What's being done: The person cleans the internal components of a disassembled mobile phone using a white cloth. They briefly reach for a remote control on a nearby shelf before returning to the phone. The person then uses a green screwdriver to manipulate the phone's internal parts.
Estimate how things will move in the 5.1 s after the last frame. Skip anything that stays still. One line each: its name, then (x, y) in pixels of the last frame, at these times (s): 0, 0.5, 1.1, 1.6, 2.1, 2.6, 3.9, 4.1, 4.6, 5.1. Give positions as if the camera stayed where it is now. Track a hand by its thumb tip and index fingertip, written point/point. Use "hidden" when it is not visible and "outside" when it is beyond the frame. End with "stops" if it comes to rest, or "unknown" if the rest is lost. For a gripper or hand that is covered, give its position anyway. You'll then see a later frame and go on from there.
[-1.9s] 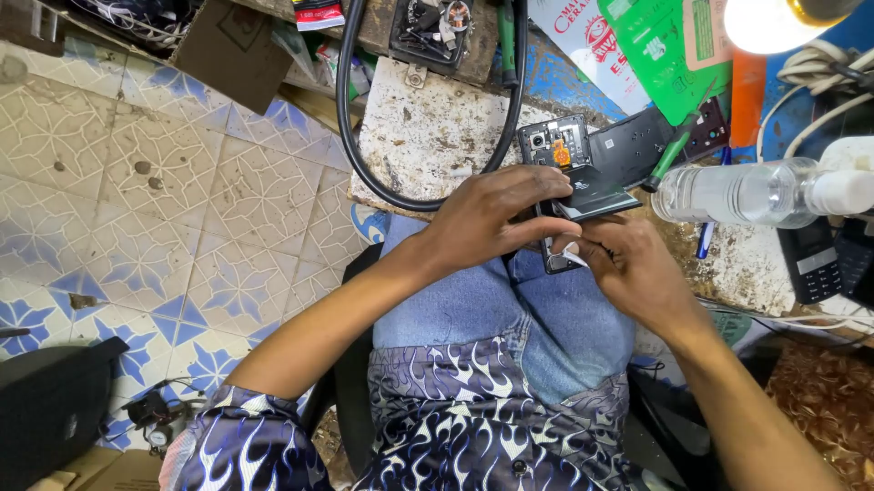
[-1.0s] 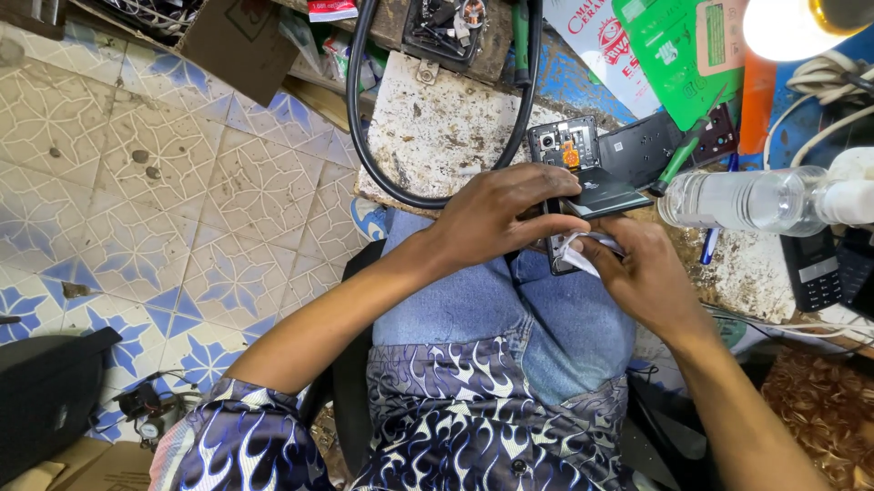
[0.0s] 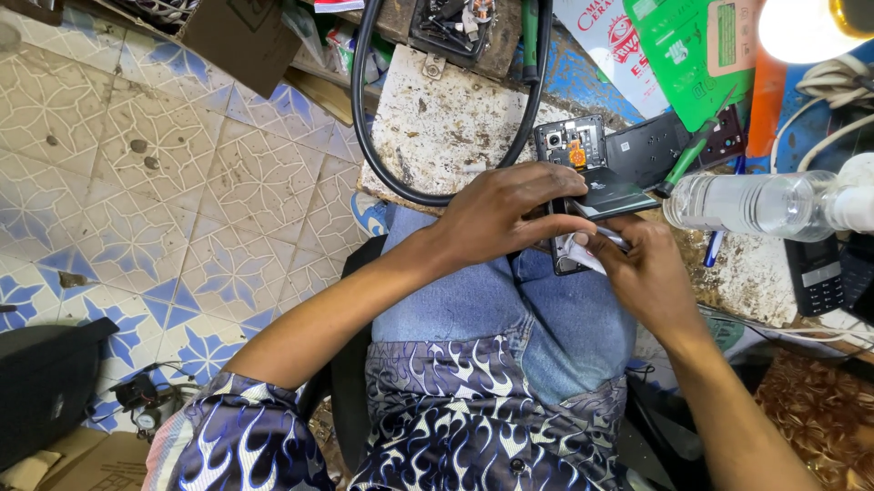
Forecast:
squeezed white glue tube: (587, 251) (646, 245) (634, 234) (641, 250) (640, 252) (633, 248) (627, 234) (624, 229) (625, 234) (627, 250)
right hand: (574, 238)/(579, 251) (650, 229)/(653, 207) (638, 210)/(635, 198) (625, 225)/(625, 202) (612, 223)/(627, 220) (620, 213)/(621, 193) (619, 211)/(618, 197) (617, 210)/(618, 197) (609, 219)/(610, 201) (610, 216)/(615, 208)

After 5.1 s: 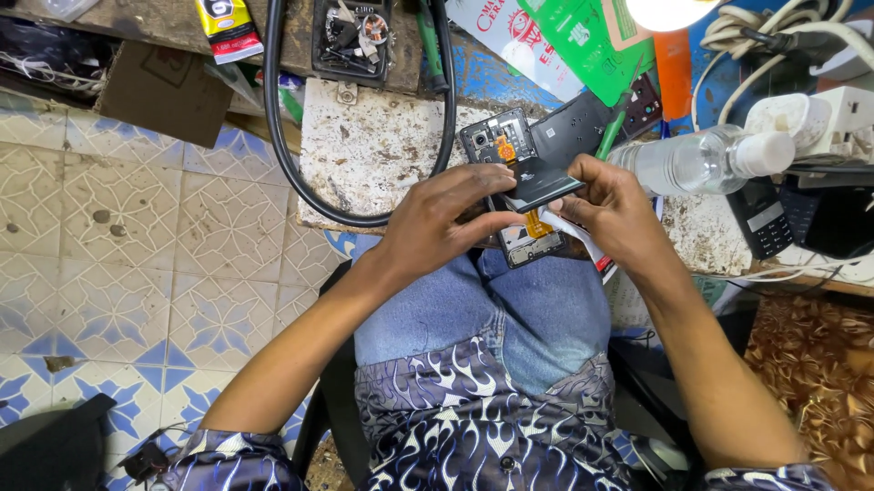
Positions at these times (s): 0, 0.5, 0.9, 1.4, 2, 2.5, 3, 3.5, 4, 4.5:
black phone battery: (541, 184) (538, 187) (538, 194) (534, 206) stops
squeezed white glue tube: (574, 232) (587, 249) (672, 260) (696, 240) (700, 233) (692, 237) (695, 244) (695, 243) (637, 287) (583, 280)
left hand: (519, 224)/(518, 186) (515, 229)/(515, 189) (513, 238)/(514, 193) (517, 253)/(512, 206) (515, 256)/(512, 208) (522, 258)/(517, 209) (522, 266)/(520, 215) (519, 266)/(518, 215) (522, 261)/(529, 215) (521, 262)/(529, 217)
right hand: (551, 202)/(553, 193) (587, 232)/(580, 209) (695, 253)/(720, 241) (716, 222)/(727, 212) (713, 219)/(721, 206) (712, 222)/(725, 212) (717, 227)/(723, 217) (717, 226)/(722, 216) (638, 277)/(623, 226) (590, 268)/(567, 215)

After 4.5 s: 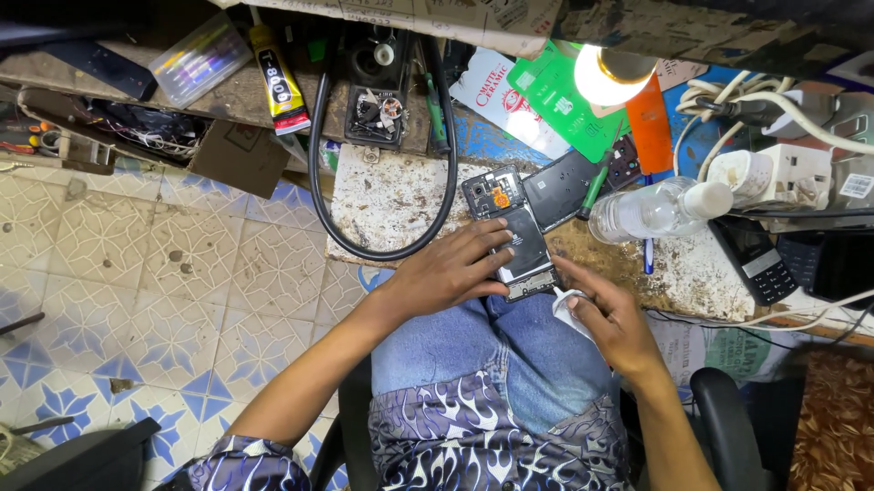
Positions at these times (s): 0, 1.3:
left hand: (509, 291)/(515, 252) (504, 319)/(523, 269)

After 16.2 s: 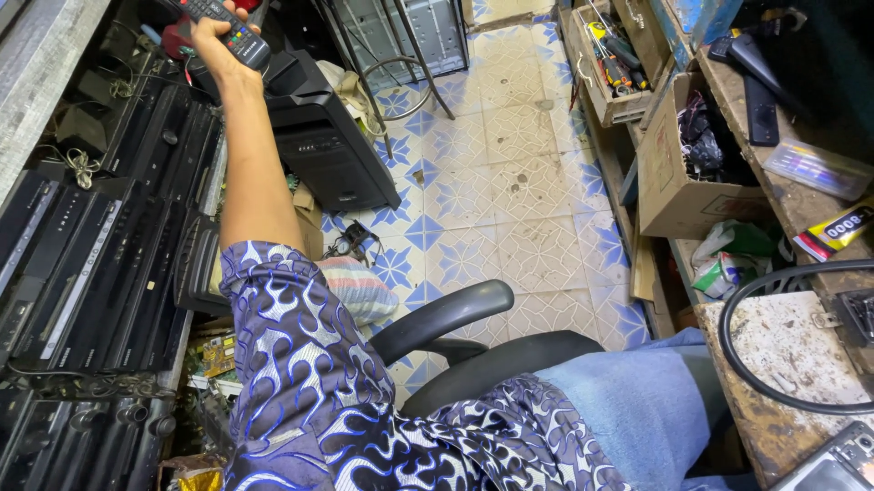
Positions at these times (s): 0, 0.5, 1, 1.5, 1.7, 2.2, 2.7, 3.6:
black remote control: (225, 29) (420, 119) (607, 280) (836, 304) outside outside outside outside
left hand: (227, 25)/(217, 2) (423, 116)/(428, 89) (621, 265)/(634, 259) (814, 308)/(837, 285) (848, 350)/outside (834, 372)/outside (847, 392)/outside outside

